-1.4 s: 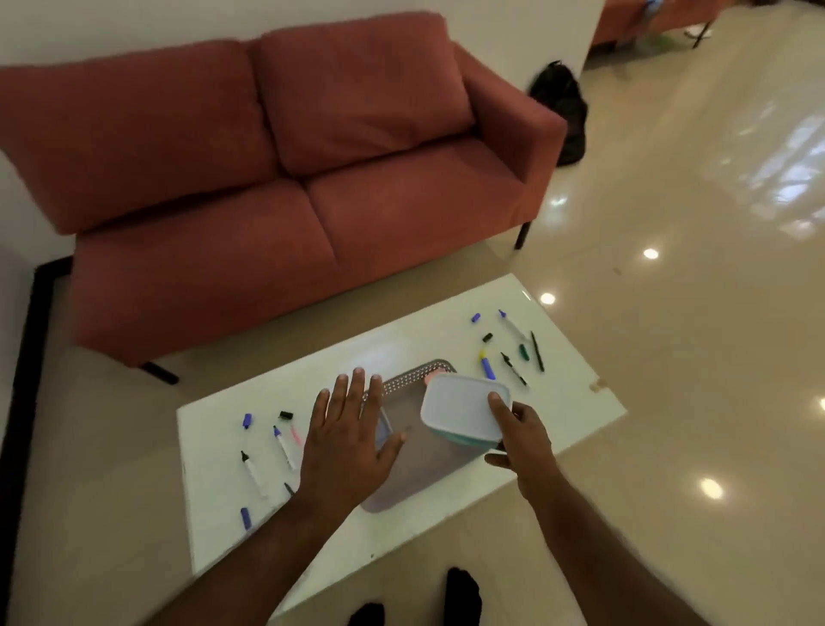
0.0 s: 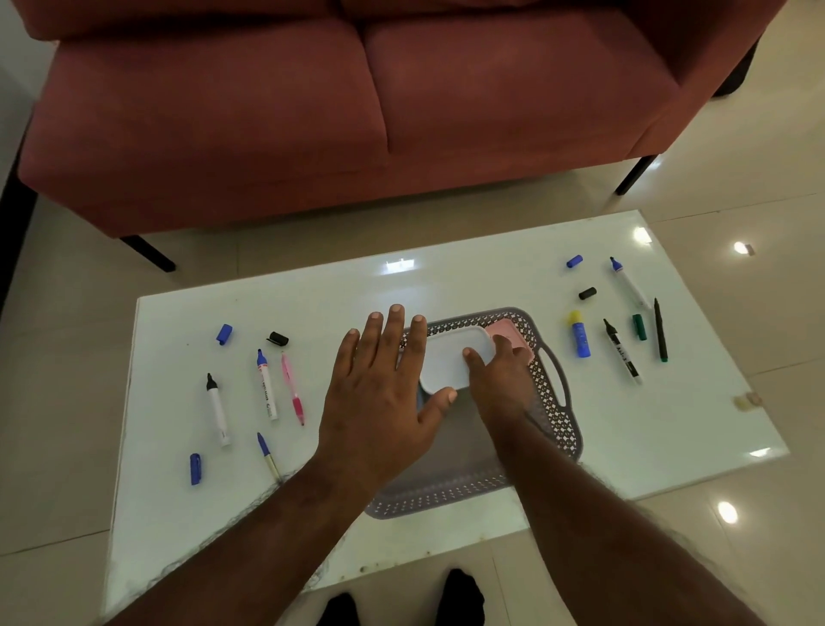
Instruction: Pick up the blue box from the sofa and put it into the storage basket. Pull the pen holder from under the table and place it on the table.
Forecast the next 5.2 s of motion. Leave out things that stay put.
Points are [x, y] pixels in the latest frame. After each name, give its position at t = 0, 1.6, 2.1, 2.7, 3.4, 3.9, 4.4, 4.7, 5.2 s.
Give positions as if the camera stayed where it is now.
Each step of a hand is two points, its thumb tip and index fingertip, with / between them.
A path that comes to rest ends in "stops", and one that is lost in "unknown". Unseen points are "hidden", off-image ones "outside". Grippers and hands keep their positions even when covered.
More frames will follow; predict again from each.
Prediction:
teal box with white lid: [452, 360] [427, 356] stops
pink compartment pen holder: hidden hidden hidden hidden hidden [699, 505] outside outside [740, 414]
left hand: [449, 388]/[415, 320] [643, 429]/[610, 345] [752, 515]/[731, 436] [720, 506]/[707, 444] [693, 505]/[683, 448] [727, 524]/[710, 461] outside/[783, 455] [815, 521]/[750, 415] [674, 456]/[583, 374]
right hand: [470, 349]/[495, 342] [654, 421]/[690, 389] [732, 533]/[757, 527] [639, 456]/[637, 465] unknown

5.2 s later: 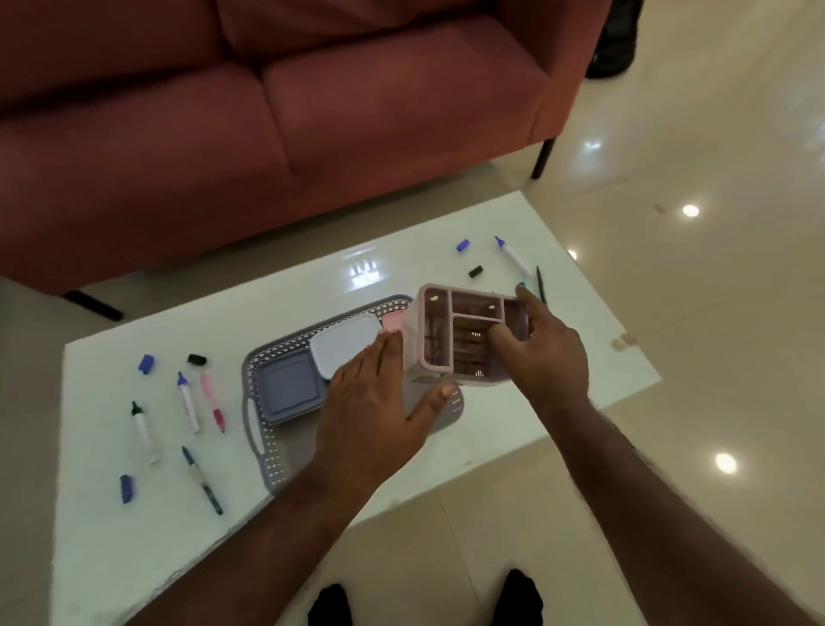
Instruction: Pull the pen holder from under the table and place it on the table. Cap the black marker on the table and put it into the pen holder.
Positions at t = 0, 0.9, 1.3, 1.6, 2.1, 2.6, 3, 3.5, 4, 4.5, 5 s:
gray storage basket: [342, 394] [342, 394] [356, 368] [347, 349] [332, 314] stops
pink compartment pen holder: [464, 336] [261, 375] [255, 381] [244, 387] [271, 430] [334, 439] [340, 426] [358, 405] stops
black marker: [510, 317] [510, 317] [510, 317] [510, 317] [510, 317] [510, 317] [510, 317] [510, 317] [508, 313] [449, 304] [395, 297]
left hand: [448, 382]/[401, 333] [246, 375]/[258, 377] [237, 376]/[250, 378] [226, 390]/[241, 388] [247, 426]/[258, 415] [317, 437]/[318, 443] [319, 426]/[311, 428] [373, 377]/[343, 364] [447, 356]/[420, 342] [453, 320]/[433, 317] [404, 301]/[394, 326]
right hand: [499, 320]/[520, 282] [385, 448]/[413, 476] [349, 434]/[353, 429] unknown

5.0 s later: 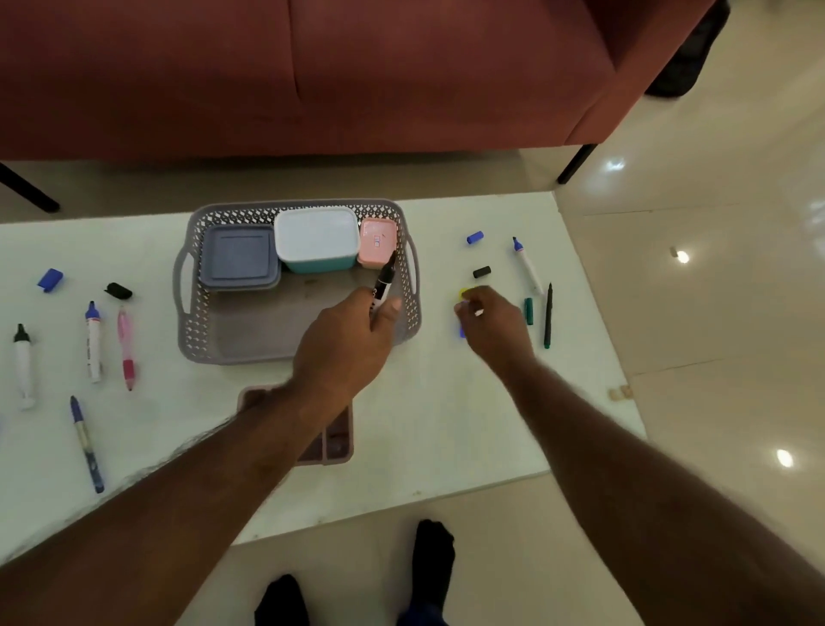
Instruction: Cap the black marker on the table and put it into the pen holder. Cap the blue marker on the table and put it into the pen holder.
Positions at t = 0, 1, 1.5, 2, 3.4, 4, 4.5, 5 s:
black marker: [383, 285] [387, 295] [371, 302] [354, 308] hidden [341, 390] stops
black marker cap: [481, 271] [426, 253] [386, 274] [365, 292] hidden [349, 379] stops
blue marker: [527, 265] [527, 265] [527, 265] [527, 265] [527, 265] [527, 265] [517, 229] [478, 228]
left hand: [395, 296]/[373, 323] [396, 299]/[378, 310] [379, 308]/[362, 311] [362, 315]/[346, 327] [372, 346]/[332, 299] [489, 332]/[463, 291] [508, 302]/[484, 259] [468, 293]/[439, 270]
right hand: [464, 302]/[466, 294] [433, 245]/[427, 240] [394, 266]/[387, 257] [369, 280]/[362, 286] [359, 405]/[364, 360] [527, 284]/[530, 273] [519, 247]/[525, 234] [472, 240]/[475, 239]

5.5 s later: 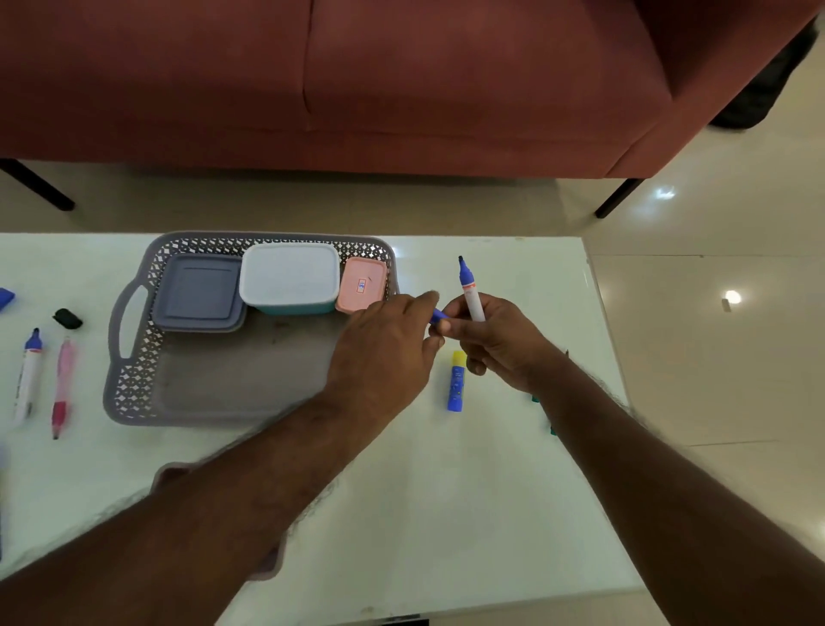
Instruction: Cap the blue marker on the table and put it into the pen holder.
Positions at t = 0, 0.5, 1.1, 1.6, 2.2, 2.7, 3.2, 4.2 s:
blue marker: [473, 298] [448, 324] [378, 369] [372, 380] [355, 376] [258, 523] [254, 531] hidden
blue marker cap: [440, 316] [364, 330] [333, 360] [333, 375] [329, 362] [280, 476] [293, 505] hidden
left hand: [438, 334]/[430, 297] [371, 338]/[361, 324] [334, 367]/[335, 346] [333, 377]/[339, 355] [322, 362]/[338, 329] [285, 390]/[269, 326] [280, 406]/[260, 324] [405, 429]/[386, 333]
right hand: [434, 329]/[441, 326] [448, 304]/[425, 322] [371, 367]/[369, 376] [367, 383]/[376, 394] [357, 376]/[346, 373] [264, 528]/[270, 488] [265, 530]/[270, 502] [465, 420]/[473, 417]

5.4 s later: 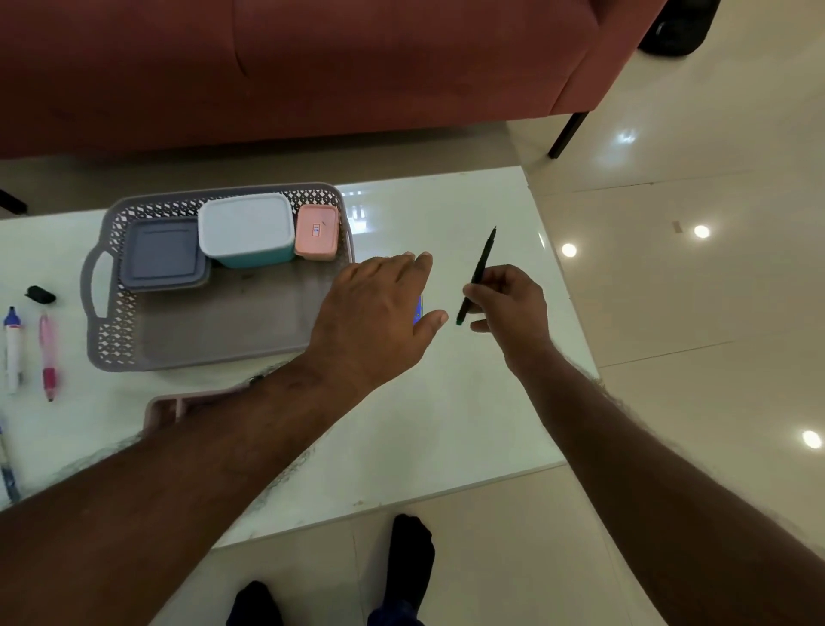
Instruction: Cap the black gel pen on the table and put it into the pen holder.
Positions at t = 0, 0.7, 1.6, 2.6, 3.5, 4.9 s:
black gel pen: [476, 276] [409, 265] [392, 265] [362, 278] [361, 275] [213, 432]
green pen cap: hidden hidden [476, 293] [417, 229] [388, 246] [228, 390]
left hand: [440, 311]/[418, 259] [407, 294]/[392, 288] [384, 289]/[374, 281] [352, 301]/[344, 300] [352, 285]/[345, 287] [179, 295]/[163, 268]
right hand: [471, 291]/[475, 285] [451, 284]/[450, 276] [476, 299]/[484, 282] [426, 227]/[425, 212] [402, 233]/[397, 228] [213, 408]/[218, 385]

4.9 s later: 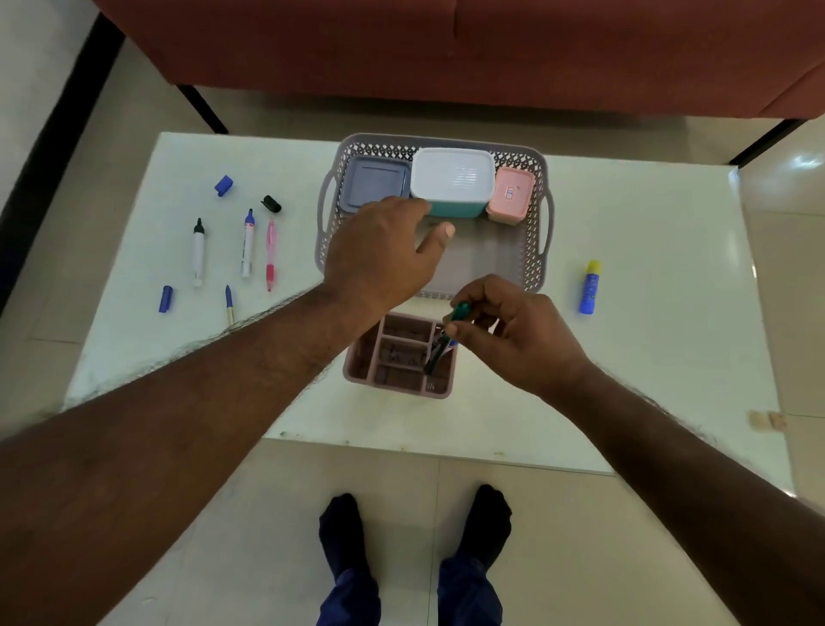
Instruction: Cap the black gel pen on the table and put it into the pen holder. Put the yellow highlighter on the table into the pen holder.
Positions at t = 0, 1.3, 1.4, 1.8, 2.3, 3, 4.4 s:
black gel pen: [441, 346] [425, 327] [425, 327] hidden hidden hidden hidden
green pen cap: [459, 314] [430, 310] [430, 310] hidden hidden hidden hidden
blue highlighter with yellow cap: [589, 287] [589, 287] [589, 287] [589, 287] [576, 287] [401, 303] [387, 357]
left hand: [449, 221]/[424, 196] [446, 235]/[424, 213] [462, 239]/[437, 219] [497, 253]/[475, 216] [491, 261]/[471, 204] [363, 277]/[334, 211] [254, 286]/[214, 232]
right hand: [451, 325]/[458, 306] [519, 239]/[528, 258] [561, 252]/[570, 262] [562, 302]/[577, 279] [577, 295]/[581, 289] [405, 303]/[407, 274] [276, 284]/[274, 248]

